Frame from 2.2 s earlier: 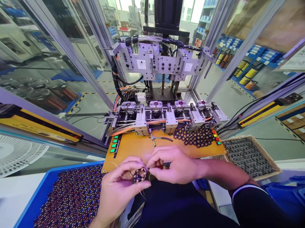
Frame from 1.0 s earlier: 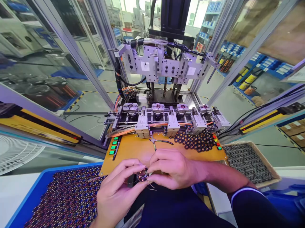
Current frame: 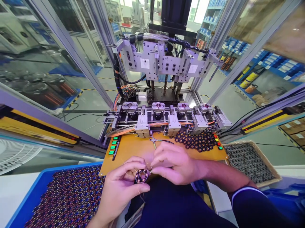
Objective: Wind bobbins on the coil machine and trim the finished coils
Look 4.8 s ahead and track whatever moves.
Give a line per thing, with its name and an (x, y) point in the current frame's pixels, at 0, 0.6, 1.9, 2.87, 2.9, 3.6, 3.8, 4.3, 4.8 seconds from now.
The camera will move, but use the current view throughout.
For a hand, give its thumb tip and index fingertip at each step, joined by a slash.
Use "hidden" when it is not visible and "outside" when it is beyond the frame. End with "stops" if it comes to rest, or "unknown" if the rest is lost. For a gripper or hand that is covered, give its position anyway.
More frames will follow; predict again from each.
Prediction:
ring-shaped stator coil with copper windings: (142, 177) (144, 180) (146, 187) (148, 185) (148, 185) (147, 189) (148, 189) (148, 185) (149, 184)
left hand: (151, 186)/(145, 169) (153, 189)/(148, 172) (155, 197)/(152, 180) (153, 187)/(150, 181) (153, 187)/(150, 182) (152, 190)/(150, 185) (152, 190)/(151, 186) (152, 188)/(150, 183) (151, 187)/(150, 181)
right hand: (151, 173)/(151, 169) (149, 182)/(148, 180) (155, 194)/(152, 186) (156, 188)/(153, 184) (156, 187)/(153, 184) (159, 191)/(155, 191) (165, 196)/(157, 191) (159, 194)/(156, 190) (156, 186)/(156, 181)

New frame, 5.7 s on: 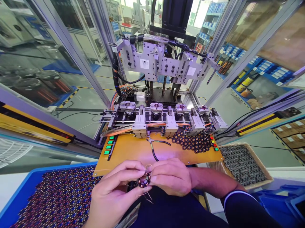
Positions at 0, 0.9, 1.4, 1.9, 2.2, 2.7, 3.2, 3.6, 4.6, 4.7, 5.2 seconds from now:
ring-shaped stator coil with copper windings: (144, 181) (144, 180) (144, 180) (142, 178) (144, 176) (143, 176) (142, 174) (143, 177) (145, 181) (145, 182) (148, 182)
left hand: (147, 185)/(146, 177) (148, 185)/(147, 177) (148, 183)/(146, 176) (149, 185)/(144, 171) (149, 184)/(144, 170) (147, 183)/(143, 170) (148, 183)/(142, 166) (149, 186)/(144, 168) (148, 191)/(147, 173) (148, 189)/(147, 173) (144, 186)/(147, 179)
right hand: (157, 184)/(152, 181) (157, 184)/(152, 184) (160, 190)/(152, 186) (151, 181)/(150, 178) (154, 180)/(149, 179) (154, 181)/(147, 181) (156, 183)/(149, 181) (153, 186)/(149, 181) (152, 189)/(153, 182) (153, 189)/(154, 182) (159, 180)/(154, 181)

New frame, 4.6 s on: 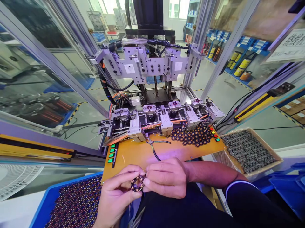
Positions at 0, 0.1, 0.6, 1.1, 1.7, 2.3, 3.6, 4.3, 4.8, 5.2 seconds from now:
ring-shaped stator coil with copper windings: (137, 184) (138, 184) (140, 184) (143, 185) (144, 184) (143, 188) (141, 185) (142, 185) (142, 182) (142, 178)
left hand: (142, 192)/(139, 175) (143, 190)/(138, 175) (140, 188)/(139, 182) (142, 188)/(143, 181) (144, 188)/(146, 180) (144, 192)/(143, 183) (146, 190)/(141, 180) (146, 189)/(142, 177) (147, 188)/(141, 175) (147, 182)/(143, 174)
right hand: (144, 190)/(146, 183) (145, 190)/(147, 183) (148, 180)/(146, 182) (149, 180)/(147, 183) (148, 179)/(152, 181) (150, 186)/(149, 189) (142, 187)/(146, 178) (144, 179)/(145, 178) (144, 173)/(145, 174) (145, 183)/(150, 164)

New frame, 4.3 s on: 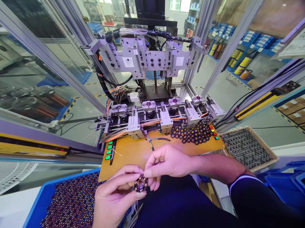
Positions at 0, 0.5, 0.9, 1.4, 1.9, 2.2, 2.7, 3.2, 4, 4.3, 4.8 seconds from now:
ring-shaped stator coil with copper windings: (141, 184) (141, 181) (141, 177) (140, 176) (139, 181) (138, 183) (137, 186) (139, 186) (139, 188) stops
left hand: (145, 189)/(141, 177) (146, 187)/(140, 174) (146, 181)/(143, 173) (144, 180)/(143, 171) (145, 184)/(143, 176) (145, 186)/(140, 174) (144, 189)/(140, 179) (144, 189)/(140, 180) (145, 190)/(139, 183) stops
right hand: (144, 179)/(145, 177) (144, 174)/(145, 173) (145, 183)/(150, 163) (144, 182)/(142, 182) (141, 181)/(144, 181) (145, 181)/(147, 181) (148, 181)/(153, 183) (149, 176)/(153, 177) (150, 181)/(154, 180) (150, 181)/(156, 181) (146, 195)/(145, 179)

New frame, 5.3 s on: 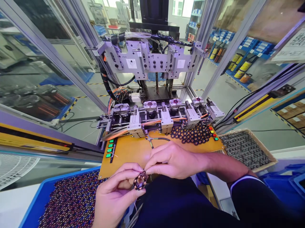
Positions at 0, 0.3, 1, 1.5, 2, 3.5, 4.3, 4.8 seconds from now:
ring-shaped stator coil with copper windings: (140, 181) (140, 180) (142, 177) (141, 175) (139, 177) (140, 180) (134, 190) (134, 189)
left hand: (145, 186)/(140, 177) (145, 184)/(140, 175) (148, 183)/(144, 172) (149, 181)/(146, 171) (146, 181)/(143, 171) (148, 184)/(145, 172) (133, 203)/(140, 183) (131, 203)/(140, 176)
right hand: (145, 174)/(145, 177) (147, 175)/(146, 177) (148, 170)/(148, 174) (147, 175)/(146, 164) (144, 171)/(149, 173) (150, 182)/(150, 182) (143, 198)/(139, 186) (141, 197)/(139, 190)

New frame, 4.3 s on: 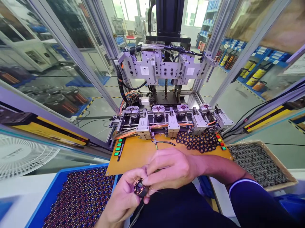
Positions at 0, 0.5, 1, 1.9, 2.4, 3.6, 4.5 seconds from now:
ring-shaped stator coil with copper windings: (141, 188) (140, 188) (138, 183) (141, 172) (144, 169) (145, 163) (148, 170)
left hand: (139, 200)/(146, 182) (138, 200)/(146, 176) (144, 197)/(144, 178) (137, 193)/(145, 163) (139, 172)/(145, 164) (143, 170)/(145, 159) (146, 180)/(144, 184)
right hand: (148, 197)/(145, 185) (146, 196)/(144, 189) (150, 188)/(145, 184) (148, 177)/(146, 176) (149, 181)/(147, 176) (152, 161)/(152, 170) (153, 167)/(153, 169)

